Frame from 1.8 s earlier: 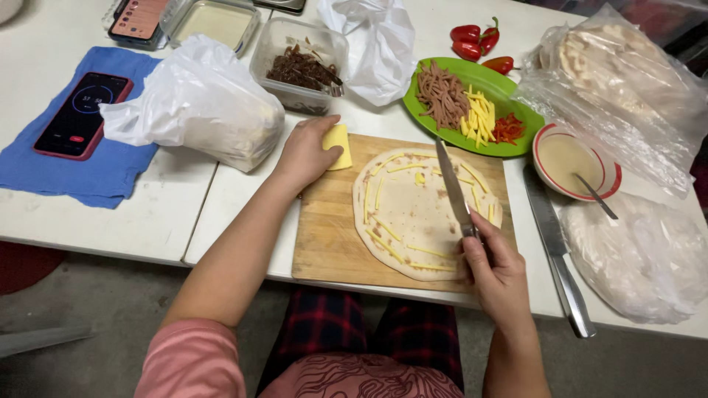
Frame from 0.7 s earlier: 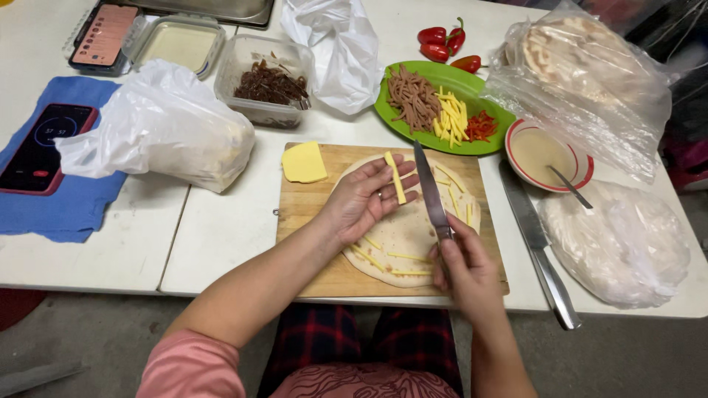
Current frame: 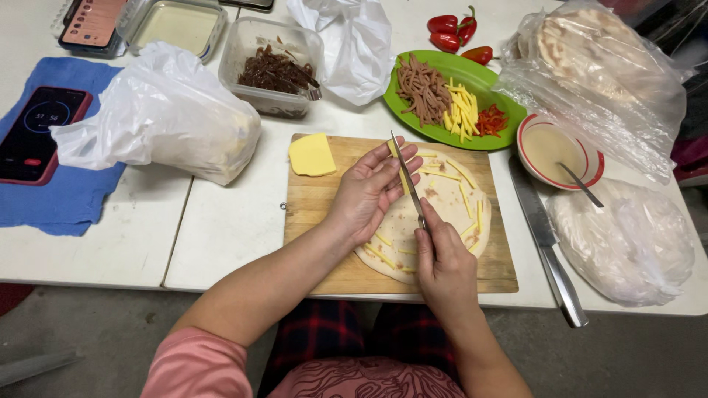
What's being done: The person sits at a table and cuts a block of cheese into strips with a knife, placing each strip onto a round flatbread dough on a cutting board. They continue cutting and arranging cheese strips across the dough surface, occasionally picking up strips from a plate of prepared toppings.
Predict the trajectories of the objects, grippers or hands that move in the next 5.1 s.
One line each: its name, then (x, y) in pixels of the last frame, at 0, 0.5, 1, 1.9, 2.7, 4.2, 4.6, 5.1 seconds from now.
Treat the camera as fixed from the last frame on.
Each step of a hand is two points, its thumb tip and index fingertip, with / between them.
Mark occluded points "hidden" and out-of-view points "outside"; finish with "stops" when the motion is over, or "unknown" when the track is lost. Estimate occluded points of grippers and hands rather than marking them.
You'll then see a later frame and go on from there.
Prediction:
small steel knife with textured handle: (416, 201) (413, 206) (438, 203) (481, 209) (489, 216) (443, 208) (439, 205) (499, 199)
thin yellow cheese strip: (399, 168) (397, 168) (401, 176) (386, 176) (414, 169) (426, 165) (424, 165) (420, 170)
left hand: (394, 159)/(403, 142) (392, 163)/(401, 146) (394, 163)/(406, 157) (393, 175)/(386, 169) (431, 168)/(428, 172) (423, 156)/(435, 136) (415, 155)/(430, 137) (427, 153)/(438, 151)
right hand: (419, 231)/(423, 200) (416, 231)/(420, 201) (443, 229)/(444, 198) (495, 227)/(482, 204) (499, 240)/(491, 213) (445, 239)/(452, 209) (440, 232)/(444, 202) (497, 223)/(507, 196)

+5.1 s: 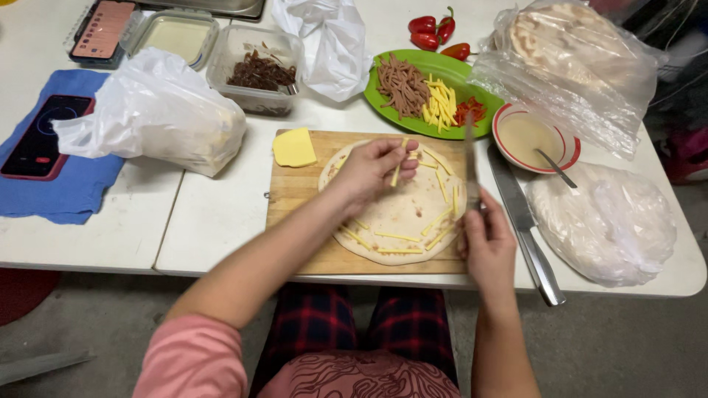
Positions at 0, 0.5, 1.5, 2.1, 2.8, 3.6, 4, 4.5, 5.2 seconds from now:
small steel knife with textured handle: (472, 188) (481, 197) (467, 209) (489, 207) (494, 206) (498, 207) (494, 202) (450, 196) (377, 184)
yellow cheese block: (293, 147) (293, 147) (293, 147) (293, 147) (293, 147) (293, 147) (297, 144) (302, 138) (329, 146)
left hand: (404, 148)/(416, 146) (416, 169)/(419, 164) (448, 149)/(463, 140) (441, 178)/(437, 176) (435, 193)/(427, 189) (367, 135)/(363, 130) (318, 159)/(283, 136) (315, 142)/(300, 120) (350, 146)/(353, 127)
right hand: (472, 212)/(481, 185) (483, 213)/(485, 190) (482, 233)/(469, 205) (501, 226)/(490, 202) (505, 224)/(495, 201) (508, 226)/(499, 202) (502, 221)/(497, 196) (460, 222)/(456, 193) (380, 217)/(385, 180)

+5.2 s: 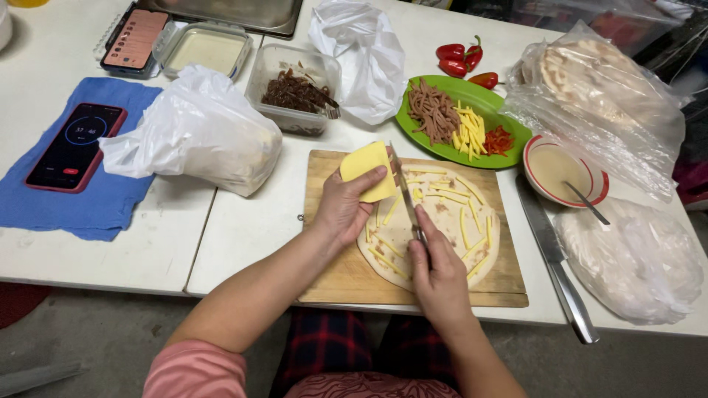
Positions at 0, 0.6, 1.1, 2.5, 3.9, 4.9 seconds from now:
small steel knife with textured handle: (410, 210) (404, 207) (402, 203) (494, 232) (497, 237) (508, 241)
yellow cheese block: (368, 171) (369, 174) (366, 172) (323, 164) stops
left hand: (383, 170)/(384, 150) (385, 172)/(385, 153) (382, 170)/(385, 147) (327, 161)/(317, 141) (393, 215)/(402, 211) (292, 184)/(289, 184)
right hand: (412, 243)/(419, 207) (406, 241)/(412, 206) (405, 233)/(408, 199) (498, 257)/(499, 227) (502, 261)/(503, 230) (513, 263)/(514, 232)

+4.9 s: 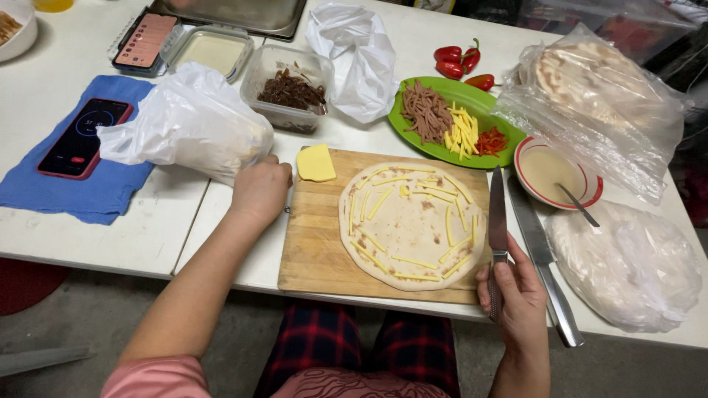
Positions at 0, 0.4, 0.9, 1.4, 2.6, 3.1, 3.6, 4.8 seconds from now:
small steel knife with textured handle: (498, 243) (490, 241) (490, 244) (489, 243) (488, 243) (460, 238) (436, 236) (417, 208)
thin yellow cheese strip: (475, 229) (473, 229) (473, 230) (474, 229) (474, 229) hidden hidden (407, 172)
left hand: (286, 181)/(284, 181) (363, 214)/(370, 200) (325, 197)/(333, 178) (289, 185)/(290, 181) unknown
right hand: (501, 265)/(504, 235) (493, 264)/(496, 234) (494, 265)/(496, 235) (494, 264)/(496, 234) (494, 265)/(494, 234) (470, 268)/(469, 233) (451, 259)/(443, 229) (415, 240)/(423, 206)

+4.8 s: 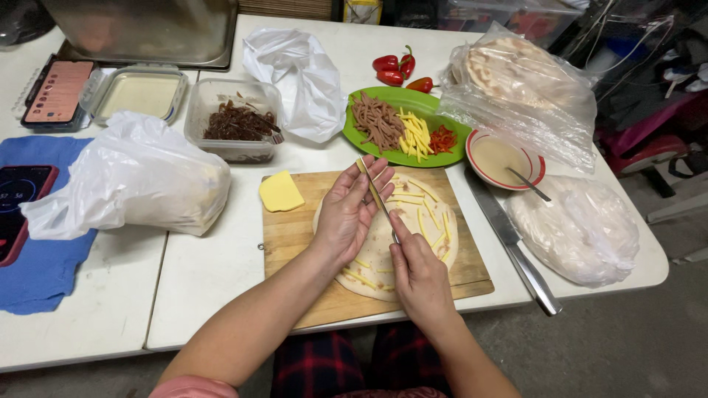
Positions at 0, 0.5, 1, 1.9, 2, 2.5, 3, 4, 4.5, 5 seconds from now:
small steel knife with textured handle: (387, 217) (386, 210) (403, 225) (449, 230) (449, 231) (449, 230) (451, 228) (447, 230) (428, 224) (423, 222)
thin yellow cheese strip: (370, 182) (367, 179) (367, 194) (352, 213) (350, 213) (347, 206) (357, 209) (381, 196) (400, 189) (402, 188)
left hand: (363, 176)/(372, 160) (360, 171)/(367, 156) (363, 179)/(371, 169) (363, 225)/(354, 217) (361, 224)/(351, 214) (352, 214)/(347, 207) (362, 219)/(353, 207) (384, 184)/(396, 182) (394, 184)/(402, 173) (394, 181)/(401, 170)
right hand: (391, 248)/(392, 213) (390, 243)/(387, 208) (411, 246)/(411, 212) (463, 247)/(451, 218) (463, 247)/(451, 218) (463, 247)/(450, 219) (464, 246)/(453, 218) (457, 251)/(451, 221) (430, 252)/(434, 220) (426, 250)/(429, 217)

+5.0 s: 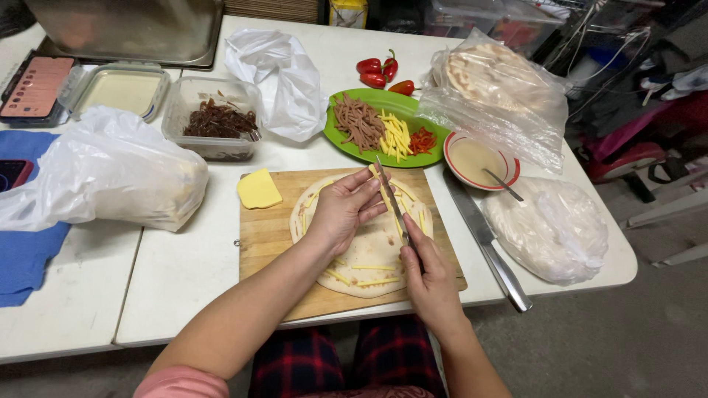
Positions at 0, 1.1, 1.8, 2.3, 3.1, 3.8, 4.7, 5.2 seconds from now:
small steel knife with textured handle: (400, 221) (399, 221) (431, 229) (431, 230) (433, 231) (432, 230) (411, 246) (409, 244)
left hand: (374, 181)/(382, 171) (371, 181)/(381, 172) (364, 250)/(369, 246) (354, 246)/(363, 241) (368, 247)/(375, 241) (336, 250)/(335, 245) (379, 191)/(394, 186) (378, 190)/(383, 190)
right hand: (404, 249)/(407, 217) (403, 245)/(401, 214) (433, 252)/(435, 224) (435, 252)/(436, 223) (434, 251)/(435, 222) (434, 250)/(435, 221) (429, 263)/(413, 233) (426, 259)/(409, 232)

